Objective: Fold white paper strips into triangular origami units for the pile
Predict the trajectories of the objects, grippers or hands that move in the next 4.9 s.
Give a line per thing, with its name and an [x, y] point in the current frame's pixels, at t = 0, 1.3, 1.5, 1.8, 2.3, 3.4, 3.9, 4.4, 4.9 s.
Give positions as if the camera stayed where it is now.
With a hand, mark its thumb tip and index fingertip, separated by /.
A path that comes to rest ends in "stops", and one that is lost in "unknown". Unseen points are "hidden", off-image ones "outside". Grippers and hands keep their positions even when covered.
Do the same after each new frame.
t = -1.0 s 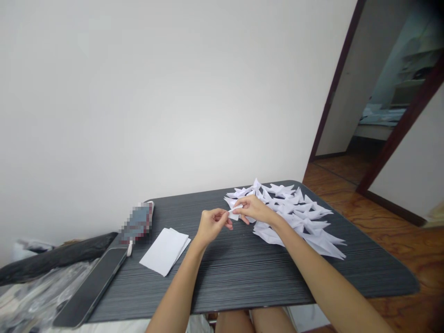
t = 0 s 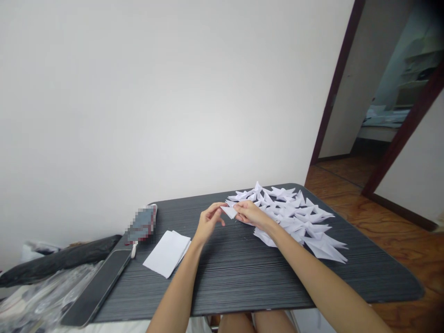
left hand: [221, 209]/[227, 205] [225, 212]/[221, 209] [229, 214]/[227, 214] [231, 215]/[226, 209] [230, 213]/[227, 209] [226, 213]/[224, 213] [231, 215]/[228, 213] [232, 216]/[230, 213] [229, 213]/[228, 212]
right hand: [232, 205]/[238, 215] [228, 213]/[231, 215] [228, 210]/[229, 209] [229, 213]/[225, 202] [229, 210]/[223, 201] [229, 216]/[224, 200] [229, 210]/[226, 210] [229, 210]/[222, 207] [232, 207]/[224, 197]

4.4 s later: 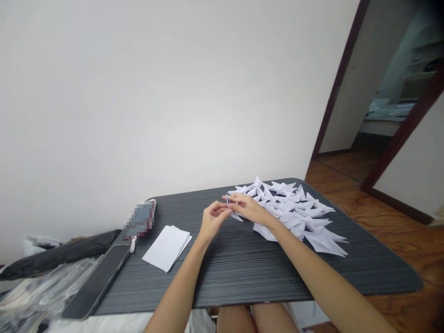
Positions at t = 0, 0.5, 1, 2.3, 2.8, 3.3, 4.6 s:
small folded white origami paper: [231, 208] [231, 208] [230, 204] [233, 208] [231, 207] [229, 207] [217, 210]
left hand: [232, 211]/[229, 208] [229, 208]/[227, 207] [230, 209]/[227, 205] [228, 207]/[229, 201] [225, 207]/[227, 202] [227, 207]/[225, 200] [214, 201]/[215, 206]
right hand: [228, 205]/[221, 202] [232, 202]/[223, 192] [235, 203]/[229, 203] [233, 206]/[225, 203] [233, 204]/[225, 199] [231, 202]/[225, 194] [229, 228]/[223, 214]

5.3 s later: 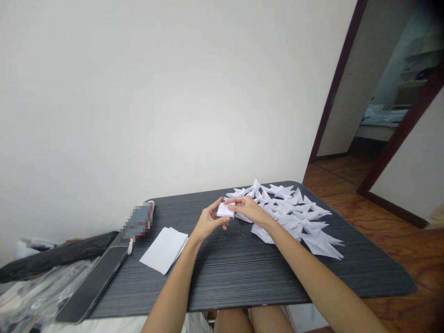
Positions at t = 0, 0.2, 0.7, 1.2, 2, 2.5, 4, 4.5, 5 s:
left hand: [230, 219]/[225, 197] [227, 214]/[226, 200] [227, 213]/[230, 215] [229, 214]/[233, 210] [224, 209]/[226, 206] [221, 207]/[223, 206] [221, 210]/[225, 203] [222, 206]/[226, 211] [223, 209]/[226, 204]
right hand: [227, 207]/[223, 205] [228, 209]/[222, 203] [231, 217]/[221, 210] [229, 212]/[222, 209] [232, 206]/[225, 202] [229, 208]/[228, 207] [234, 215]/[225, 205] [228, 209]/[228, 211] [232, 209]/[223, 206]

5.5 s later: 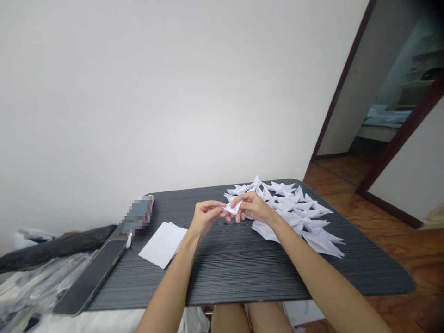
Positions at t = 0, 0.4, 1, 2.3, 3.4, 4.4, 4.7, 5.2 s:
small folded white origami paper: [232, 208] [231, 206] [227, 207] [229, 199] [226, 202] [226, 205] stops
left hand: [223, 210]/[226, 207] [226, 206]/[228, 201] [222, 207]/[226, 208] [228, 209]/[228, 197] [224, 205]/[224, 199] [226, 207]/[225, 202] [230, 208]/[231, 212] [233, 211]/[232, 215]
right hand: [236, 207]/[231, 208] [232, 201]/[229, 202] [229, 200]/[228, 203] [230, 202]/[226, 187] [228, 201]/[229, 195] [226, 203]/[225, 203] [226, 203]/[225, 205] [226, 203]/[226, 208]

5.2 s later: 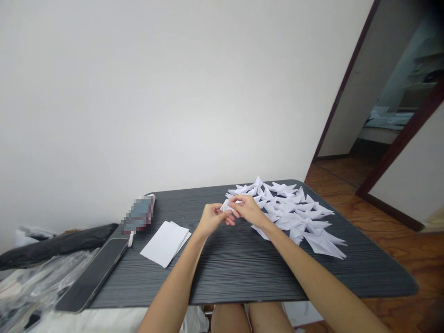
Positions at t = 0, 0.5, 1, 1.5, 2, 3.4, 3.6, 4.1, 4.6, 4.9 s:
left hand: [235, 211]/[234, 215] [227, 205]/[229, 208] [226, 205]/[227, 204] [225, 205]/[227, 207] [220, 202]/[223, 204] [225, 204]/[227, 205] stops

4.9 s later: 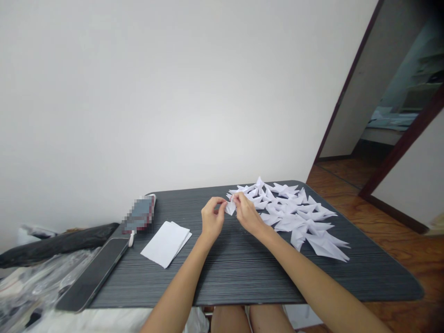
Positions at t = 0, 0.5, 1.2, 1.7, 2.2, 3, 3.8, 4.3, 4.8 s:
left hand: [225, 204]/[228, 204] [231, 209]/[226, 203] [231, 212]/[232, 204] [231, 210]/[231, 204] [229, 208]/[233, 203] [228, 204]/[224, 203] [231, 212]/[230, 209] [231, 212]/[232, 208] [228, 207]/[231, 207]
right hand: [237, 201]/[232, 202] [240, 197]/[235, 198] [239, 198]/[236, 201] [237, 203]/[227, 198] [237, 205]/[233, 208] [235, 212]/[230, 209] [236, 207]/[233, 210] [237, 205]/[235, 210] [236, 205]/[238, 209]

